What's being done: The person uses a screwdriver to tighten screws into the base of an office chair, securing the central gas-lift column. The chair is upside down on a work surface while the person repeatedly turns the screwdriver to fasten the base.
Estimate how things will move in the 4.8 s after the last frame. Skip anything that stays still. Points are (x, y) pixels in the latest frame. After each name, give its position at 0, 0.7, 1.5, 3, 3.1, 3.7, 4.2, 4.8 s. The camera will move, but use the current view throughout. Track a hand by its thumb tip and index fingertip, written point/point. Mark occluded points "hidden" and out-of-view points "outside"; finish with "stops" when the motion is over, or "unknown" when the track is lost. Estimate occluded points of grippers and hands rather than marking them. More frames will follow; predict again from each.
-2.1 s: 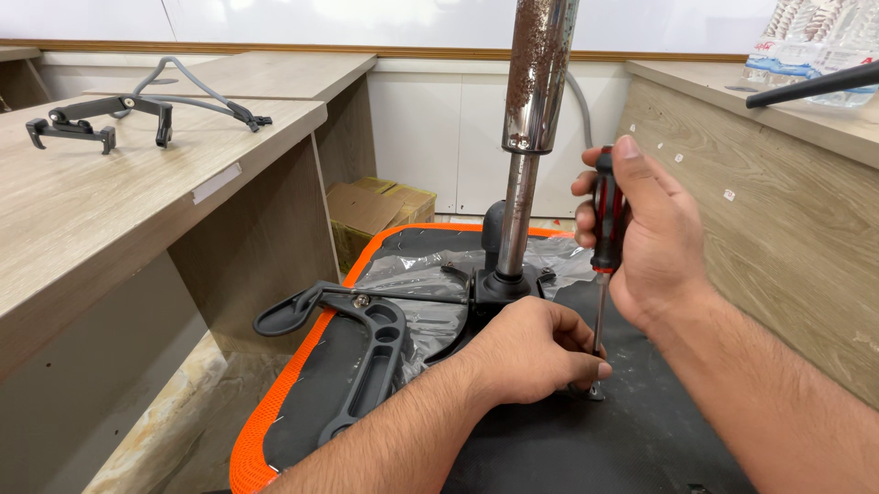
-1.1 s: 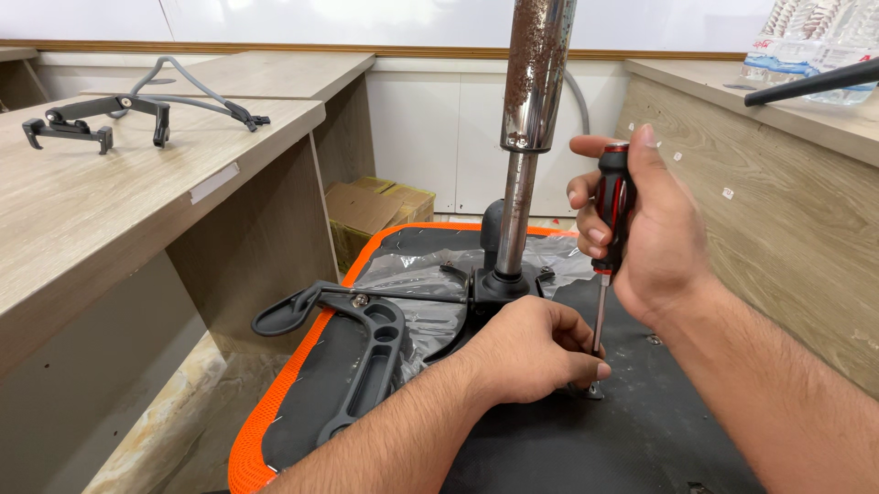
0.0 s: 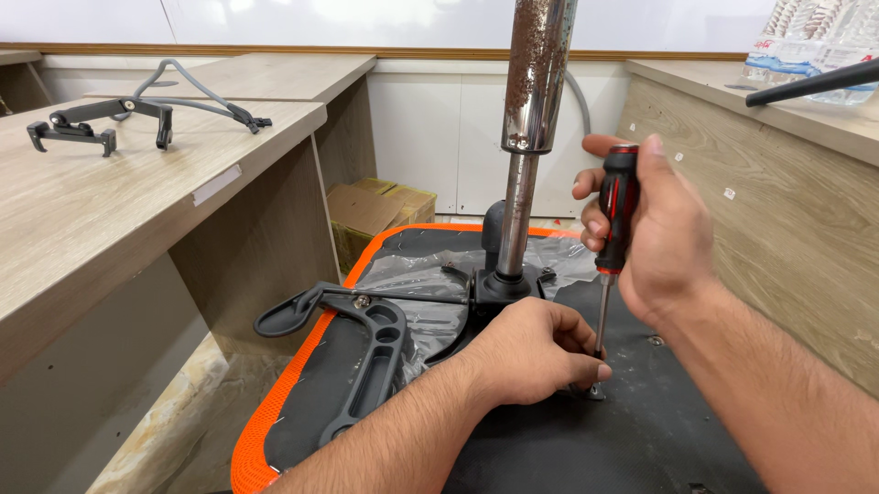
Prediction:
right hand: (655, 133)/(589, 145) (638, 137)/(578, 152) (640, 133)/(580, 141) (638, 139)/(577, 151) (614, 147)/(580, 161) (600, 160)/(595, 162) (602, 152)/(601, 155) (629, 138)/(583, 144)

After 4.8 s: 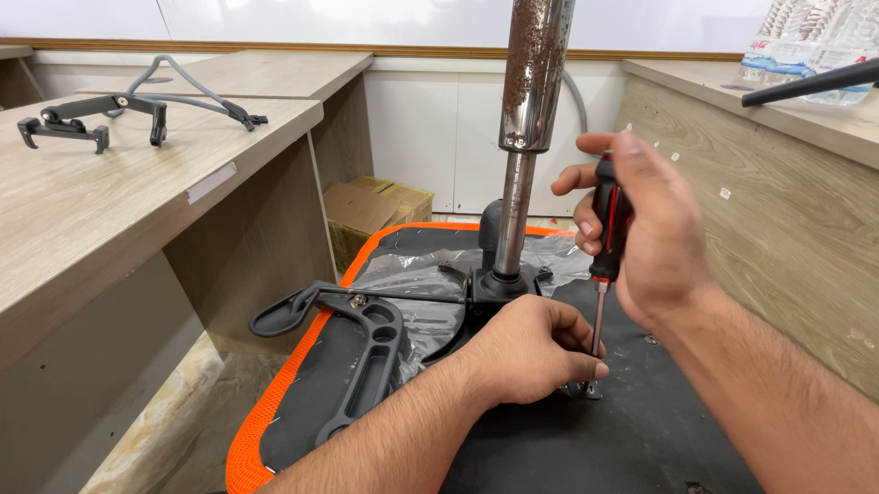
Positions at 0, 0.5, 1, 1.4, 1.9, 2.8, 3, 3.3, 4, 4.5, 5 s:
right hand: (630, 137)/(583, 143) (640, 135)/(578, 146) (610, 152)/(586, 159) (607, 151)/(579, 160) (603, 167)/(607, 159) (647, 137)/(606, 145) (612, 154)/(589, 160) (648, 149)/(591, 156) (644, 150)/(589, 163) (620, 156)/(591, 165) (594, 181)/(608, 162)

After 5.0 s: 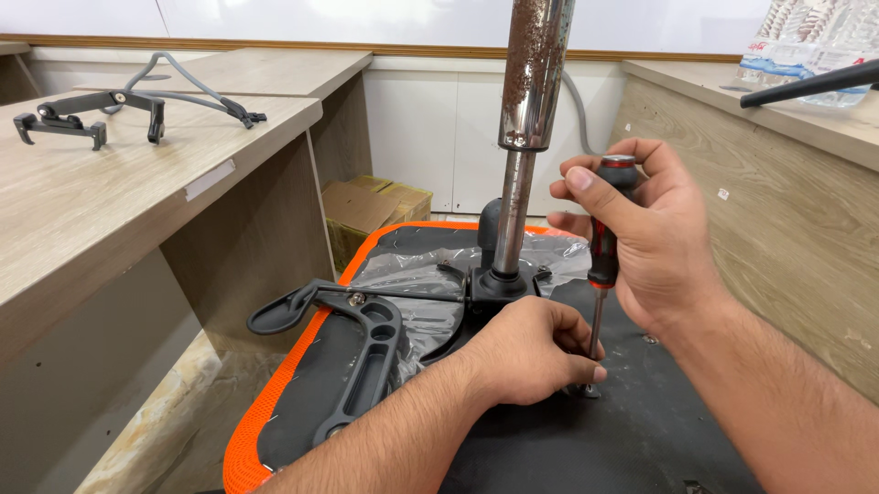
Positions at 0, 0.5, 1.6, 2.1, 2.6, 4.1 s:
right hand: (592, 177)/(606, 159) (592, 158)/(592, 153) (595, 163)/(586, 168) (607, 145)/(586, 164) (641, 136)/(570, 150) (610, 155)/(595, 166)

